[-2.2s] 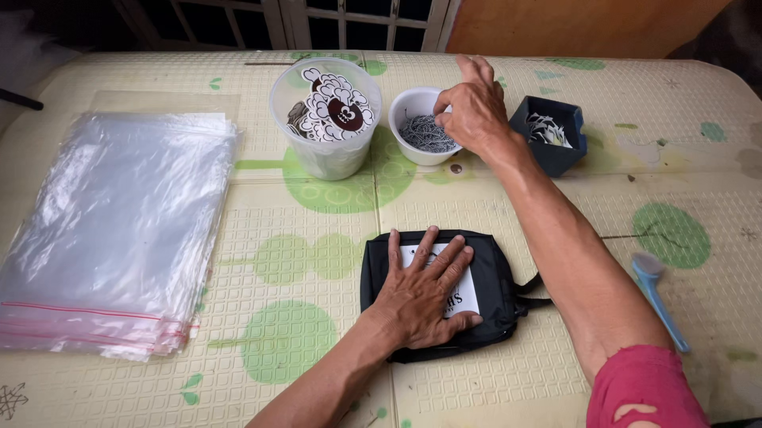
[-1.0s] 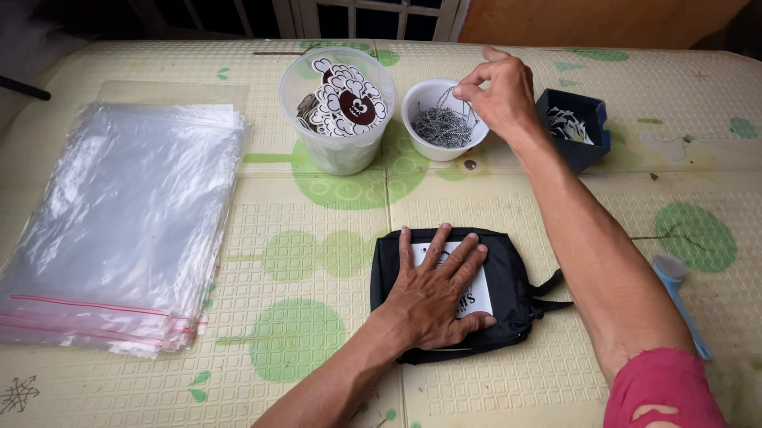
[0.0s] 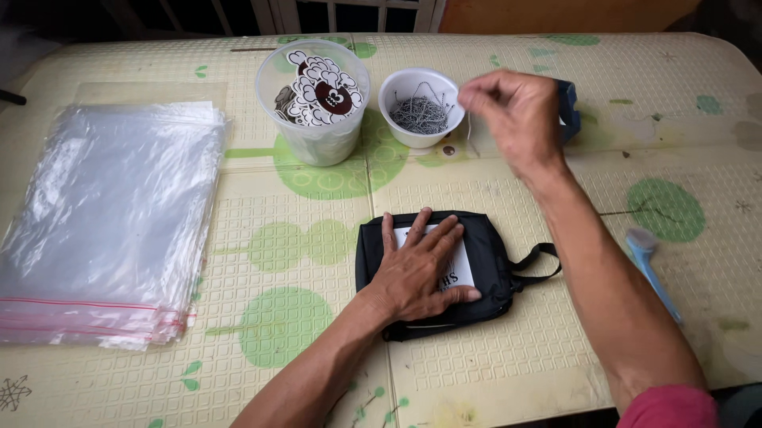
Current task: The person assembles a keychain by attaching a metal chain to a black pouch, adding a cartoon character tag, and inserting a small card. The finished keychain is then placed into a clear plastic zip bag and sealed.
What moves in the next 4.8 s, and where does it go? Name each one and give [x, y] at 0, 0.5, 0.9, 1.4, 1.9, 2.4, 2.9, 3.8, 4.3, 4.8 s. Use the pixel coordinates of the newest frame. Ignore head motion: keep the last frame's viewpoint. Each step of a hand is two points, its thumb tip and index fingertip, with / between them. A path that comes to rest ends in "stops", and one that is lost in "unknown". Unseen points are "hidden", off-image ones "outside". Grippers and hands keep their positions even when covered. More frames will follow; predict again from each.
thin grey tag string: [468, 117] [428, 212] [434, 211] [420, 205] [416, 212] [413, 214] [410, 213] [401, 210] [402, 211] [416, 214]
left hand: [478, 294]/[460, 227] [422, 212]/[421, 201] [435, 223]/[426, 207] [431, 214]/[418, 198] [415, 201]/[402, 186] [416, 202]/[402, 187] [409, 197]/[394, 185] [389, 190]/[371, 181] [391, 193]/[372, 182] [413, 201]/[399, 198]
right hand: [459, 96]/[460, 91] [427, 201]/[433, 189] [425, 190]/[435, 183] [433, 187]/[434, 188] [423, 210]/[426, 209] [416, 222]/[423, 218] [417, 226]/[419, 209] [417, 229]/[418, 220] [423, 226]/[420, 220] [416, 223]/[421, 212]

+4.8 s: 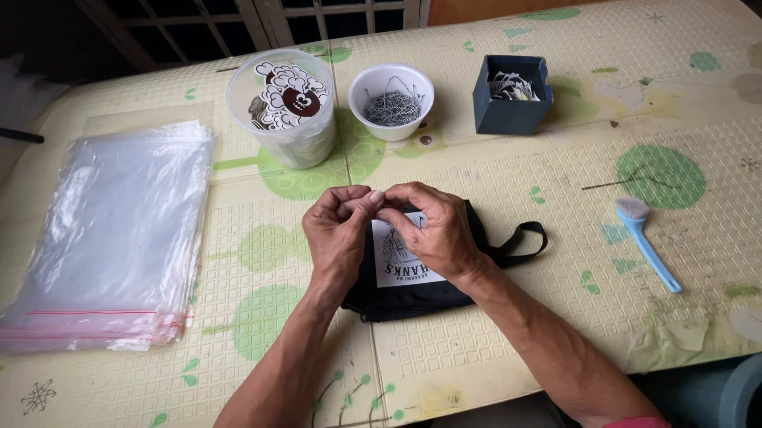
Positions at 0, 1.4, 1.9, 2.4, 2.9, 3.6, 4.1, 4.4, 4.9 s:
thin grey tag string: [381, 202] [398, 209] [509, 250] [498, 286] [480, 309] [486, 303] stops
left hand: [379, 190]/[368, 189] [391, 208]/[391, 201] [436, 263]/[435, 253] [462, 306]/[463, 286] [459, 308]/[458, 301] [457, 298]/[460, 299] [467, 304]/[460, 303] [470, 303]/[463, 292] [470, 293]/[473, 289]
right hand: [378, 209]/[380, 198] [401, 206]/[404, 213] [518, 249]/[516, 255] [506, 289]/[503, 293] [484, 308]/[481, 311] [499, 303]/[493, 307] stops

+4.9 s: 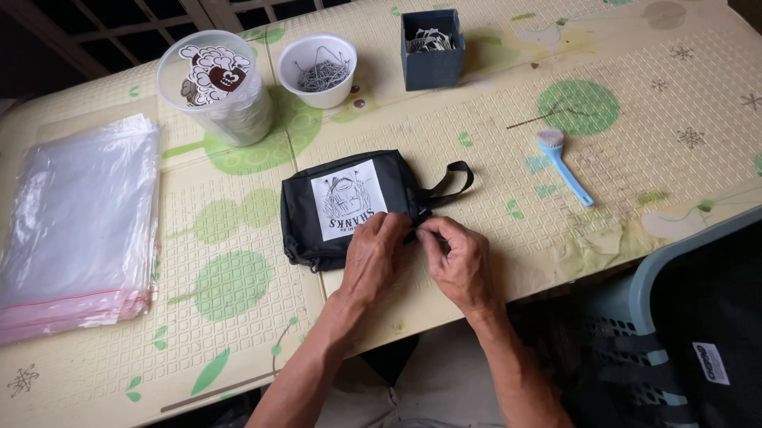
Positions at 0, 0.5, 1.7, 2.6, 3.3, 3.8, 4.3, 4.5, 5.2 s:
right hand: [423, 227]/[420, 234] [419, 231]/[423, 236] [413, 235]/[416, 240] [411, 239]/[411, 242] [412, 234]/[407, 232] [405, 233]/[402, 234] [414, 228]/[410, 232] stops

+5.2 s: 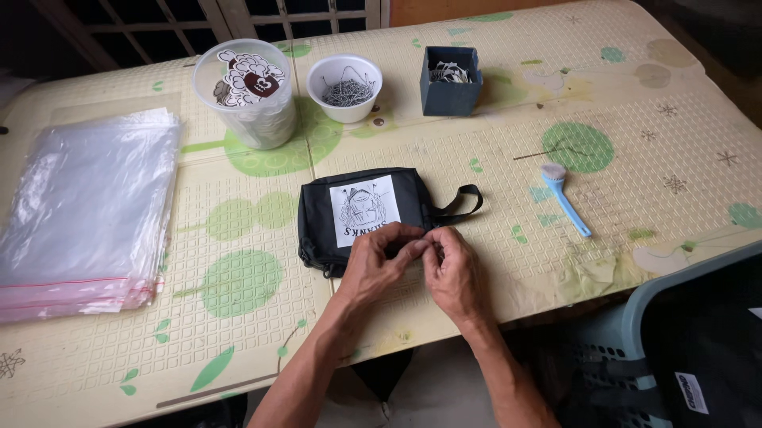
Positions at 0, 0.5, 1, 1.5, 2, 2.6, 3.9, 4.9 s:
brown and white cartoon tag: hidden hidden hidden hidden hidden hidden [249, 79] [234, 79]
left hand: [423, 247]/[425, 234] [413, 242]/[420, 237] [411, 236]/[408, 236] [409, 234]/[402, 238] [404, 229]/[401, 238] [406, 238]/[401, 230] [250, 81]/[214, 79] [242, 86]/[220, 82]
right hand: [428, 241]/[424, 245] [424, 245]/[419, 244] [418, 241]/[416, 243] stops

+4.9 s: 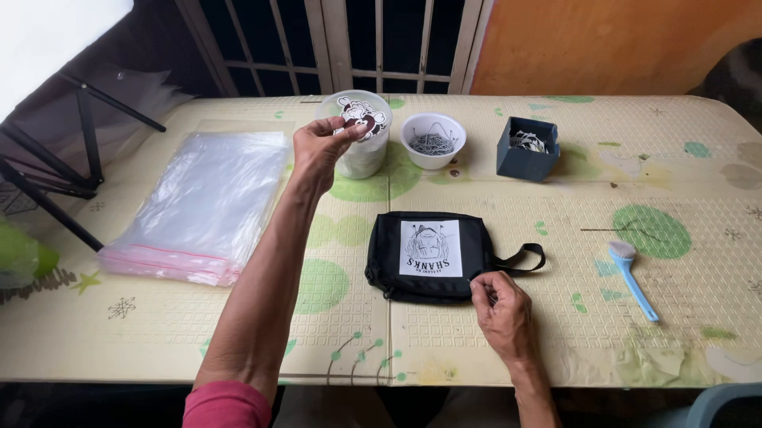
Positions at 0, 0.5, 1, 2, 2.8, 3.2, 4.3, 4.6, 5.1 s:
thin grey tag string: [472, 282] [472, 281] [472, 278] [477, 276] [476, 273] [476, 275] [478, 281] [481, 283] [483, 292]
brown and white cartoon tag: [357, 120] [422, 216] [441, 255] [461, 277] [469, 280] stops
left hand: [364, 126]/[344, 121] [418, 215]/[409, 227] [432, 256]/[426, 253] [453, 285]/[442, 283] [467, 276]/[462, 260] [466, 274]/[472, 262] [472, 284]/[479, 277] [470, 285]/[475, 279] [473, 278]/[472, 279]
right hand: [477, 284]/[476, 292] [475, 285]/[475, 289] [476, 280]/[473, 284] [482, 275]/[477, 279] [481, 280]/[476, 279] [483, 280]/[476, 281] [482, 286]/[478, 286] [491, 287]/[483, 285] [491, 297]/[487, 289]

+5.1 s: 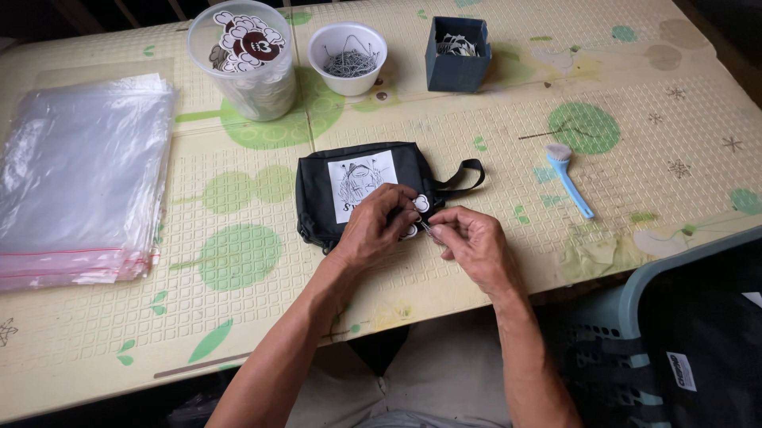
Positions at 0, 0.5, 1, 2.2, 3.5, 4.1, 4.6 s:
thin grey tag string: [426, 226] [422, 226] [419, 212] [419, 206] [422, 210] [422, 219] [420, 218]
right hand: [435, 230]/[430, 221] [431, 230]/[424, 216] [423, 209]/[423, 207] [424, 208]/[423, 209] [428, 209]/[426, 211] [427, 221]/[428, 226] [425, 222]/[426, 229]

